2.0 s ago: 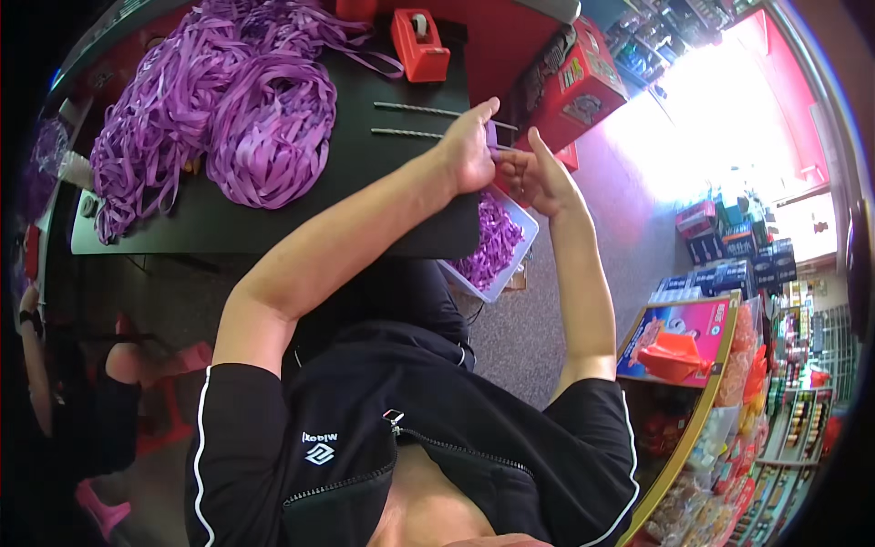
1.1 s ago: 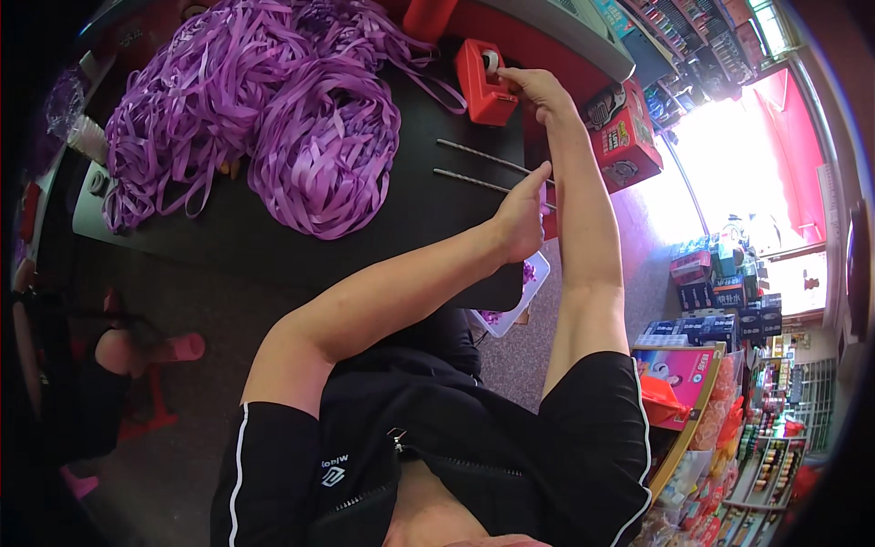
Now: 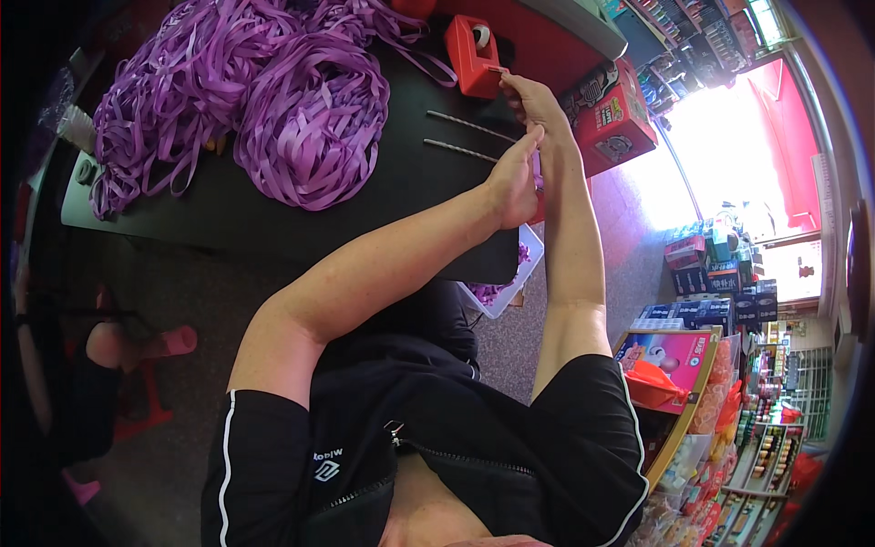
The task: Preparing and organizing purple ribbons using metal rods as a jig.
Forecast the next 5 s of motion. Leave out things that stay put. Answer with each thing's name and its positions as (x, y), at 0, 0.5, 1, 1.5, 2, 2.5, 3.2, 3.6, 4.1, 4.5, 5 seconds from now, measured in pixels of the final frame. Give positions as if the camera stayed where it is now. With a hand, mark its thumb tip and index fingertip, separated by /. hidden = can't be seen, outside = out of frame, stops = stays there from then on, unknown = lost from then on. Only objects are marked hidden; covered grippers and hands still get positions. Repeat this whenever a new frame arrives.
piece of clear tape: (494, 67) (495, 65) (527, 97) (541, 125) (554, 155) (556, 148) hidden hidden hidden hidden hidden
left hand: (541, 124)/(563, 135) (535, 122)/(561, 130) (531, 116)/(546, 127) (551, 143)/(544, 142) (548, 149)/(544, 151) (545, 146)/(545, 143) (541, 138)/(529, 138) (541, 138)/(529, 138) (544, 138)/(534, 138) (542, 138)/(533, 140) (545, 139)/(542, 141)
right hand: (505, 74)/(499, 86) (503, 71)/(495, 83) (541, 91)/(531, 103) (570, 141)/(551, 155) (587, 144)/(566, 143) (566, 158)/(555, 154) (530, 157)/(543, 167) (526, 161)/(539, 161) (537, 170)/(525, 171) (530, 170)/(514, 162) (544, 159)/(531, 166)

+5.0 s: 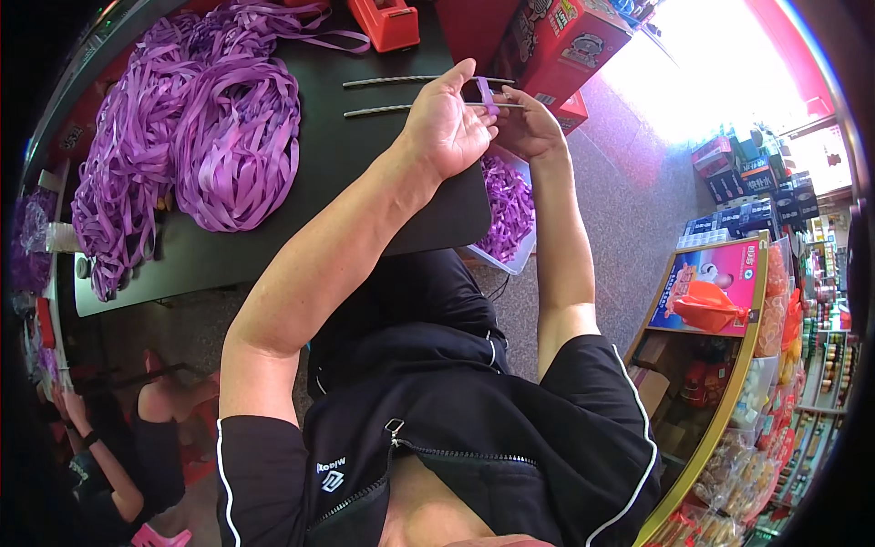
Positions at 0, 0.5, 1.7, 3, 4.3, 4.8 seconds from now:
left hand: (474, 61)/(485, 66) (465, 56)/(482, 64) (456, 56)/(466, 69) (457, 51)/(471, 63) (470, 73)/(478, 71) (433, 124)/(450, 98)
right hand: (506, 88)/(493, 99) (512, 87)/(508, 98) (472, 93)/(450, 107) (495, 87)/(497, 88) (510, 63)/(504, 68) (479, 82)/(473, 83)

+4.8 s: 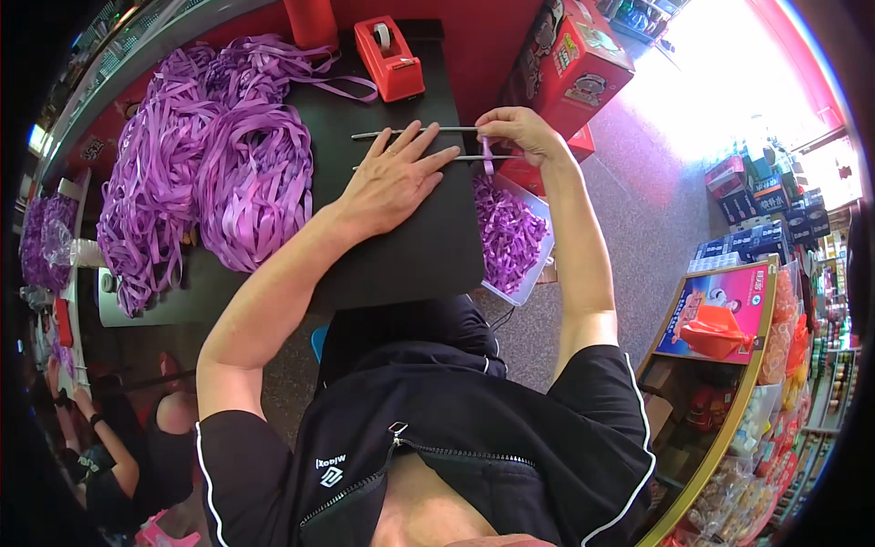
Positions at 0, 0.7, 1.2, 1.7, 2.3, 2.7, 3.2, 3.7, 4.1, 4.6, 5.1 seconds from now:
purple ribbon: (487, 153) (486, 146) (492, 150) (497, 154) (502, 152) (516, 160) hidden hidden hidden hidden hidden
left hand: (436, 176)/(453, 150) (437, 181)/(455, 150) (436, 181)/(454, 150) (437, 182)/(456, 151) (434, 180)/(453, 150) (434, 180)/(453, 150) (447, 219)/(479, 190) (324, 315)/(323, 293) (252, 323)/(234, 304) (262, 309)/(240, 306) (248, 318)/(227, 303)
right hand: (482, 128)/(477, 128) (488, 160)/(490, 172) (498, 125)/(493, 122) (519, 136)/(511, 146) (513, 128)/(503, 128) (519, 134)/(512, 129) (518, 191)/(523, 185) (591, 110)/(587, 95) (316, 134)/(316, 128) (308, 155)/(322, 144) (328, 115)/(315, 120)

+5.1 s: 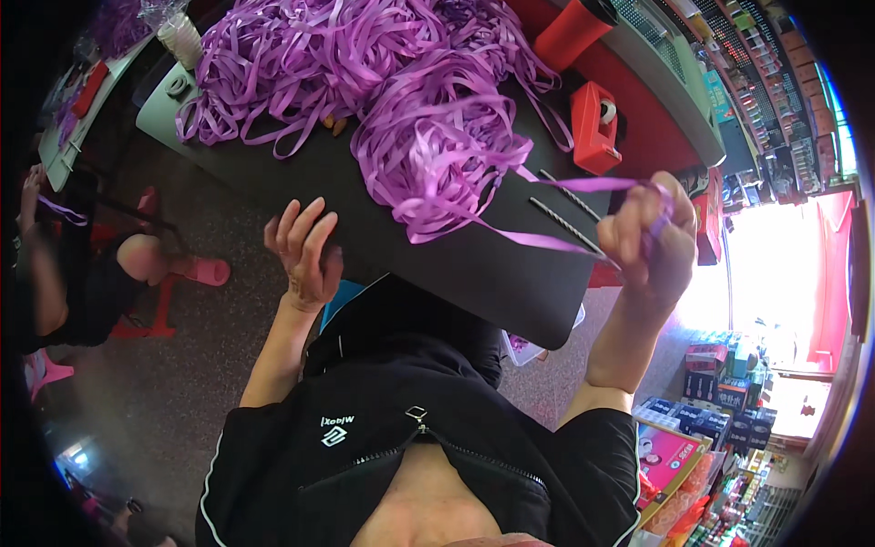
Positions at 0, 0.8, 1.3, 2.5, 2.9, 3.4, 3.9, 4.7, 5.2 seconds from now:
purple ribbon: (602, 187) (661, 250) (651, 347) (603, 244) (598, 244) (597, 239) (581, 243) (568, 250) (573, 253)
left hand: (331, 242)/(328, 216) (485, 101)/(510, 98) (381, 43)/(440, 22) (617, 227)/(619, 221) (613, 232)/(611, 227) (611, 231)/(608, 223) stops
right hand: (669, 228)/(650, 212) (774, 355)/(768, 356) (681, 302)/(679, 295) (607, 255)/(605, 244) (601, 244)/(596, 238) (598, 240)/(601, 226) (559, 260)/(559, 253) (545, 286)/(539, 283) (555, 285)/(551, 279)

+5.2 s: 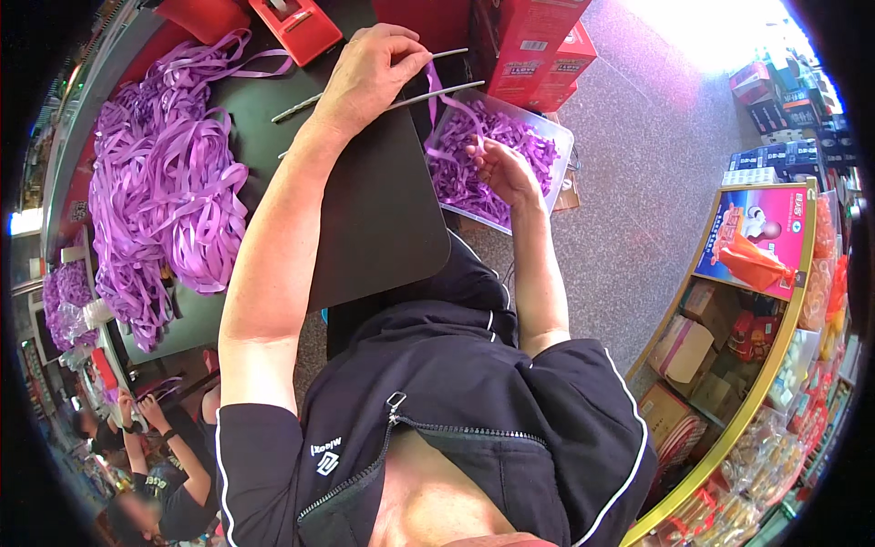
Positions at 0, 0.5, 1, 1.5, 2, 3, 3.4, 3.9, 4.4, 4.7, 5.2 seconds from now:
purple ribbon: (451, 107) (458, 106) (447, 108) (445, 110) (452, 111) (455, 161) (481, 189) (484, 183) (496, 186) (472, 66) (415, 11)
left hand: (426, 57)/(419, 50) (428, 56)/(421, 49) (430, 56)/(423, 52) (427, 55)/(420, 49) (432, 54)/(425, 48) (424, 52)/(421, 50) (427, 50)/(425, 49) (433, 49)/(431, 47) (434, 49)/(432, 48) (432, 51)/(432, 47) (428, 69)/(428, 66)
right hand: (488, 144)/(480, 142) (477, 146)/(479, 146) (466, 143)/(462, 145) (464, 149)/(458, 153) (466, 164)/(468, 160) (479, 270)/(477, 260) (513, 337)/(511, 326) (517, 327)/(531, 298) (549, 348)/(555, 341) (706, 131)/outside outside

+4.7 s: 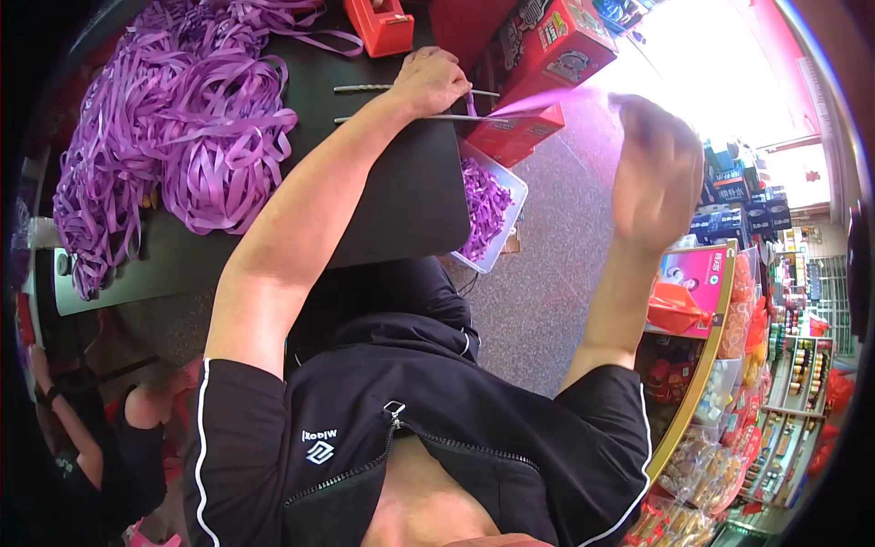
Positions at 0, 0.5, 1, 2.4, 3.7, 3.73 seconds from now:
purple ribbon: (520, 107) (464, 54) (456, 105) (483, 138) (468, 111) (468, 111)
left hand: (463, 88)/(460, 86) (457, 101)/(453, 99) (456, 101)/(448, 103) (456, 97)/(460, 89) stops
right hand: (668, 148)/(647, 92) outside (462, 48)/(442, 46) (555, 202)/(530, 171) (504, 133)/(485, 119) (507, 139)/(490, 123)

